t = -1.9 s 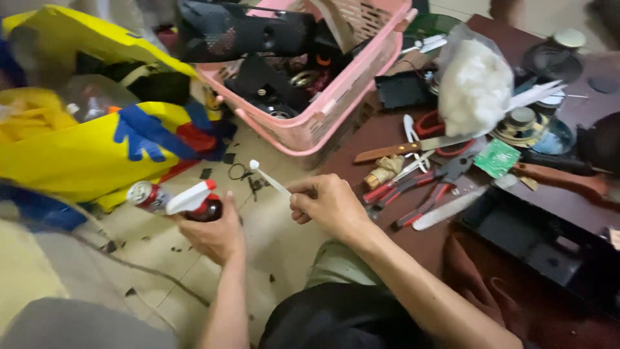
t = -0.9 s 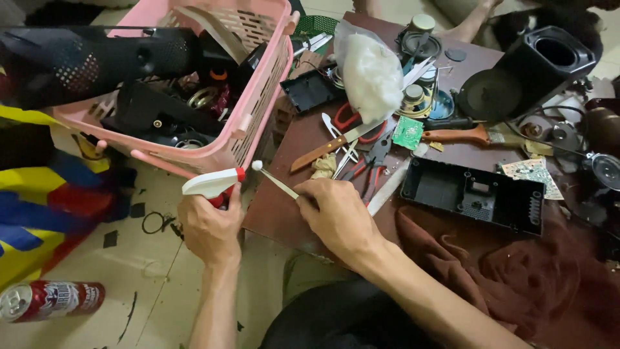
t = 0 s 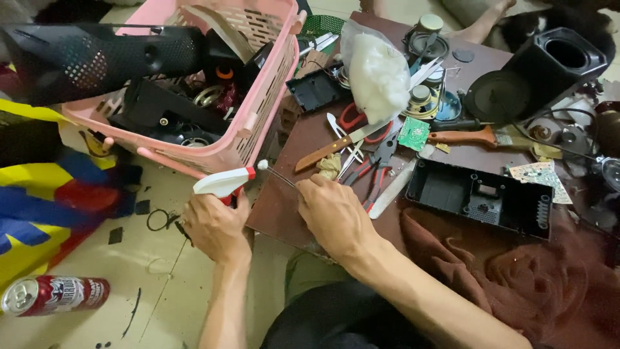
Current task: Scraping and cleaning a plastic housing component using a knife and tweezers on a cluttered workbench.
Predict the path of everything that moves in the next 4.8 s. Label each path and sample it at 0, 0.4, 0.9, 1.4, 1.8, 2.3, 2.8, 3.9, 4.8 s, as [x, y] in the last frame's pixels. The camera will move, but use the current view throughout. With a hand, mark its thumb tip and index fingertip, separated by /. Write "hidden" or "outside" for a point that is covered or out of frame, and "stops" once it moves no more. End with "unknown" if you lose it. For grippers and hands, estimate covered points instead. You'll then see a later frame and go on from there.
brown spray bottle with white and red trigger head: [228, 198] [221, 198] [224, 197] [217, 199] [226, 200] [221, 201] [222, 201] [201, 208] [201, 238]
metal tweezers with cotton ball tip: [288, 182] [287, 183] [287, 183] [286, 184] [286, 183] [287, 184] [284, 185] [283, 185] [326, 168]
left hand: [245, 187]/[212, 195] [244, 182]/[207, 190] [241, 186]/[209, 194] [240, 184]/[203, 196] [245, 192]/[211, 196] [242, 189]/[205, 194] [238, 191]/[205, 195] [226, 185]/[189, 199] [163, 251]/[110, 225]
right hand: [303, 196]/[310, 201] [302, 198]/[309, 203] [301, 198]/[307, 202] [299, 199]/[308, 203] [297, 199]/[308, 201] [300, 197]/[308, 203] [301, 198]/[305, 203] [296, 200]/[298, 198] [340, 194]/[339, 182]

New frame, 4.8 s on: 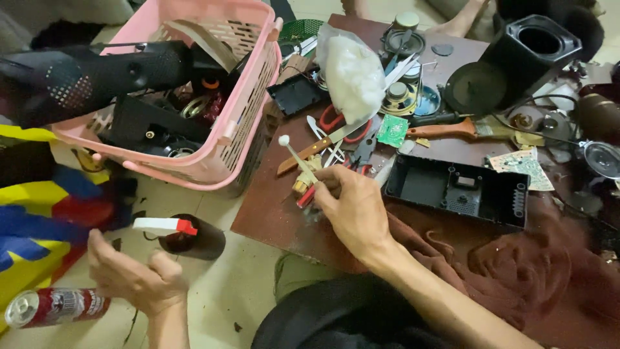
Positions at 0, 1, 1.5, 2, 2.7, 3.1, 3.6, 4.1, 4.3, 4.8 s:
metal tweezers with cotton ball tip: [303, 166] [354, 164] [362, 171] [398, 190] [390, 191] [380, 197] [390, 202] [394, 202] [389, 184] [393, 205]
black rectangular plastic housing: [457, 190] [457, 190] [457, 190] [457, 190] [457, 190] [457, 190] [455, 177] [451, 172] stops
left hand: [153, 255]/[99, 233] [354, 166]/[363, 156] [385, 171]/[378, 168] [416, 192]/[410, 185] [413, 195]/[407, 188] [399, 199]/[393, 197] [407, 201]/[403, 200] [413, 202]/[406, 201] [402, 181]/[399, 178] [409, 204]/[405, 203]
right hand: [318, 190]/[317, 178] [351, 181]/[348, 175] [416, 182]/[412, 168] [465, 198]/[460, 190] [442, 203]/[444, 197] [460, 198]/[578, 185] [419, 212]/[496, 162] [418, 209]/[465, 191] stops

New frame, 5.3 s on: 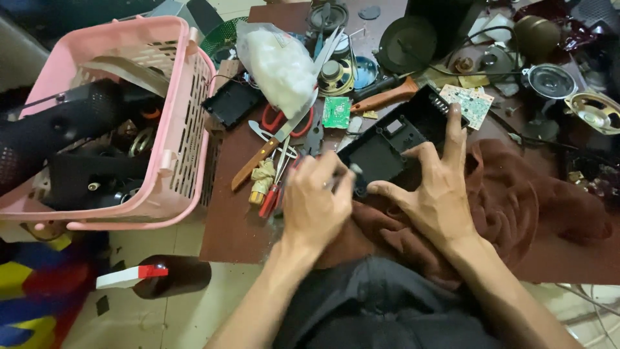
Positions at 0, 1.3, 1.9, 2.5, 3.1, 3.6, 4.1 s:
metal tweezers with cotton ball tip: [332, 181] [319, 189] [303, 176] [297, 162] [304, 168] [324, 195] [313, 191]
left hand: [347, 173]/[343, 175] [334, 181]/[326, 179] [323, 172]/[315, 174] [313, 161]/[306, 164] [321, 163]/[314, 169] [341, 192]/[335, 194] [330, 187]/[324, 187]
right hand: [371, 186]/[411, 157] [368, 189]/[407, 159] [368, 187]/[407, 159] [370, 188]/[410, 159] [368, 193]/[406, 160] [369, 192]/[407, 160] [409, 142]/[468, 106]

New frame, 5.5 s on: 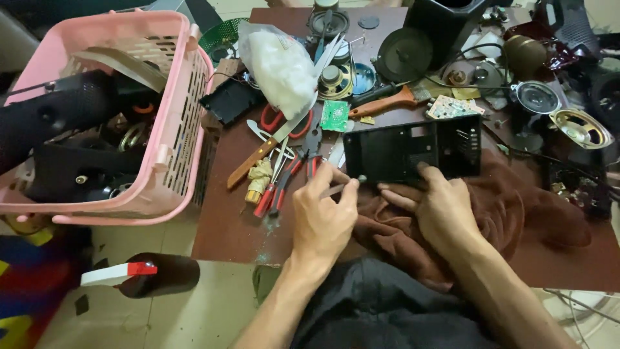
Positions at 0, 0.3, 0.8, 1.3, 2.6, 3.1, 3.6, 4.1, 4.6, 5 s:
metal tweezers with cotton ball tip: [334, 190] [332, 185] [344, 193] [337, 163] [340, 176] [338, 183] [344, 184] [343, 182] [354, 185] [368, 206]
black rectangular plastic housing: [412, 151] [407, 151] [408, 147] [411, 148] [409, 137] [403, 133] [397, 133] stops
left hand: [354, 185]/[350, 186] [350, 183]/[346, 183] [361, 184]/[358, 186] [353, 152]/[351, 157] [356, 174]/[352, 174] [359, 181]/[353, 180] [362, 182]/[354, 184] [361, 183]/[355, 181] [364, 183]/[361, 183] [380, 197]/[378, 200]
right hand: [424, 150]/[420, 167] [419, 156]/[414, 178] [417, 152]/[411, 170] [422, 157]/[419, 172] [408, 155]/[416, 155] [405, 172]/[434, 127] [407, 176]/[427, 118] [407, 172]/[424, 116] [403, 170]/[416, 134] [408, 169]/[420, 140]

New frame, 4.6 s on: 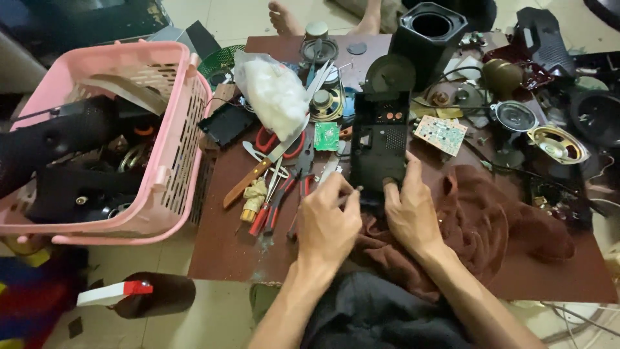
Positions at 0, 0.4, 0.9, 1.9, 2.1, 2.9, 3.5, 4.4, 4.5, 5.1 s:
metal tweezers with cotton ball tip: [343, 200] [356, 220] [366, 221] [353, 225] [345, 225] [362, 213] [355, 220] [348, 209] [348, 222] [341, 208]
black rectangular plastic housing: [380, 146] [382, 147] [386, 149] [381, 150] [381, 150] [380, 145] [379, 144] [377, 147] [379, 144] [361, 150]
left hand: [352, 198]/[349, 198] [367, 211]/[365, 214] [379, 211]/[376, 216] [362, 215]/[358, 217] [363, 217]/[361, 220] [371, 199]/[370, 207] [368, 206]/[364, 210] [360, 199]/[356, 203] [362, 210]/[359, 215] [357, 196]/[354, 202]
right hand: [389, 186]/[400, 151] [394, 184]/[405, 157] [400, 185]/[410, 160] [394, 183]/[404, 168] [394, 182]/[404, 168] [392, 180]/[400, 166] [390, 179]/[400, 161] [389, 179]/[394, 159] [393, 178]/[397, 155] [381, 179]/[394, 165]

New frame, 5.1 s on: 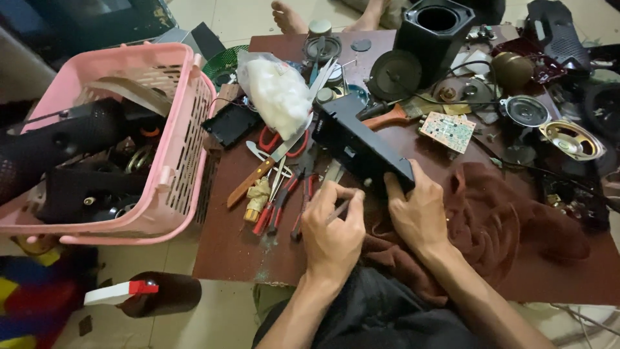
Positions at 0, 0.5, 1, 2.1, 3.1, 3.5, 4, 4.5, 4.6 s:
metal tweezers with cotton ball tip: [342, 207] [358, 209] [360, 200] [347, 187] [343, 195] [355, 204] [357, 202] [360, 206] [347, 194]
left hand: [358, 195]/[355, 201] [373, 199]/[369, 203] [373, 193]/[370, 193] [362, 180]/[358, 180] [356, 178]/[352, 186] [369, 189]/[362, 194] [365, 194]/[361, 194] [375, 198]/[368, 201] [358, 186]/[355, 189]

